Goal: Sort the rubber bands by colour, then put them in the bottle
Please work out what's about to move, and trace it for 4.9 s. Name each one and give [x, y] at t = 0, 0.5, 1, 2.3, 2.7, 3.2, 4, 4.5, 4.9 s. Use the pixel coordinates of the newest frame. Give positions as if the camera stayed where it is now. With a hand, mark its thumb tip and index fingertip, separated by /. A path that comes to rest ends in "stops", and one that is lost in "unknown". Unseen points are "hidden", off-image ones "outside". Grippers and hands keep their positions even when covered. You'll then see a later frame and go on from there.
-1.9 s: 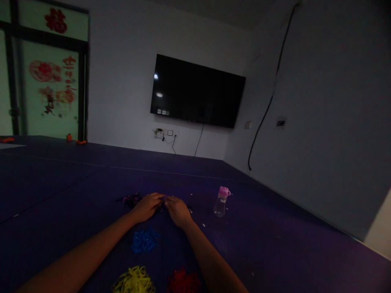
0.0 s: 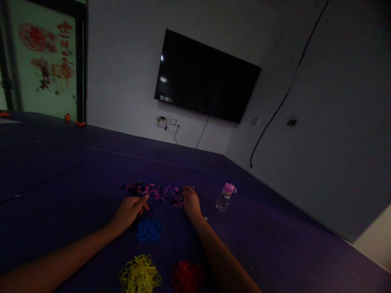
small bunch of pink rubber bands: hidden hidden hidden hidden hidden hidden [183, 207] [181, 231] [181, 231]
left hand: [149, 195]/[148, 212] [148, 195]/[154, 199] [156, 207]/[166, 209] [150, 231]/[159, 224] [154, 228]/[162, 225] [158, 227]/[162, 227] stops
right hand: [185, 193]/[179, 191] [158, 219]/[152, 223] [167, 213]/[156, 214] [192, 203]/[187, 204] [187, 213]/[179, 210] [192, 212]/[186, 209] [184, 212]/[179, 214] [186, 218]/[183, 232] [182, 213]/[176, 223]

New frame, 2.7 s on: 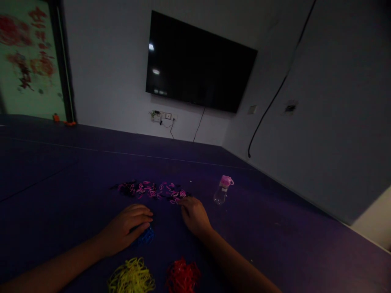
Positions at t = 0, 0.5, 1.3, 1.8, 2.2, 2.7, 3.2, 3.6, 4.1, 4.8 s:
small bunch of pink rubber bands: hidden hidden [179, 202] [176, 228] stops
right hand: [183, 208]/[175, 206] [189, 207]/[183, 203] [180, 207]/[175, 209] [181, 214]/[179, 228] [177, 209]/[171, 219] [177, 210]/[174, 219] [178, 206]/[174, 215] [176, 209]/[170, 201] [180, 205]/[174, 205] [177, 211]/[170, 207]

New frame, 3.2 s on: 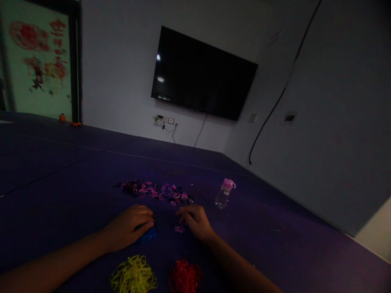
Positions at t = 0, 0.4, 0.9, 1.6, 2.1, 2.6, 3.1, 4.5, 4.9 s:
right hand: [180, 208]/[176, 218] [178, 211]/[172, 203] [182, 208]/[176, 207] [178, 213]/[172, 209] [172, 220]/[169, 206] [176, 214]/[171, 217] [181, 207]/[175, 201] [173, 222]/[174, 230] [180, 207]/[176, 209]

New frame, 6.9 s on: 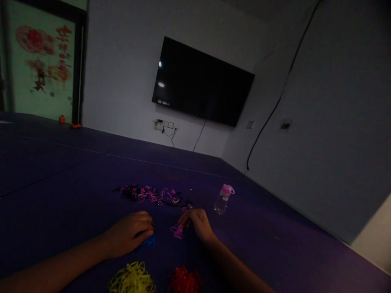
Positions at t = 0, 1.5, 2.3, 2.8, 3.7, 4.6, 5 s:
right hand: [186, 212]/[179, 225] [183, 210]/[176, 210] [170, 229]/[170, 225] [177, 215]/[176, 220] [195, 202]/[189, 207] [184, 209]/[175, 215] [169, 236]/[165, 234]

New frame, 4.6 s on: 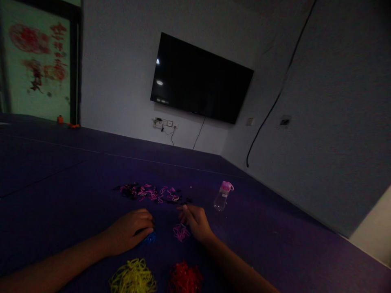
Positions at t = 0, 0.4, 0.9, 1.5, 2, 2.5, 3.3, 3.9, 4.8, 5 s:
left hand: [155, 231]/[155, 236] [154, 231]/[156, 235] [154, 232]/[158, 234] [154, 231]/[157, 235] [154, 231]/[158, 234] [148, 196]/[151, 197] [159, 210]/[160, 199] [156, 197]/[158, 197] [155, 198]/[158, 200] [155, 198]/[158, 201]
right hand: [184, 207]/[176, 212] [170, 233]/[166, 231] [169, 233]/[169, 235] [169, 230]/[168, 230] [179, 208]/[174, 208] [183, 198]/[175, 200] [181, 202]/[176, 198] [184, 205]/[175, 202] [180, 205]/[173, 199] [182, 203]/[176, 201]

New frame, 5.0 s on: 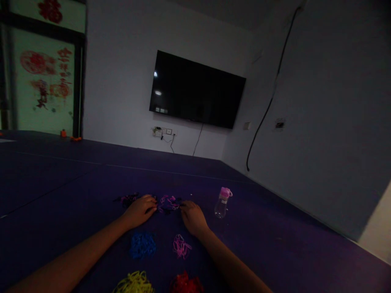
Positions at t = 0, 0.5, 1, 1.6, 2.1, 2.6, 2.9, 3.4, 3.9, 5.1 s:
small clump of pink rubber bands: hidden hidden [176, 205] [178, 203] [186, 215] hidden hidden hidden hidden hidden
right hand: [183, 211]/[177, 210] [178, 217]/[171, 213] [177, 216]/[173, 207] [182, 211]/[175, 203] [188, 212]/[185, 217] [183, 218]/[180, 225] [181, 220]/[178, 225] [185, 210]/[179, 212] [182, 209]/[174, 205] [187, 207]/[183, 208]

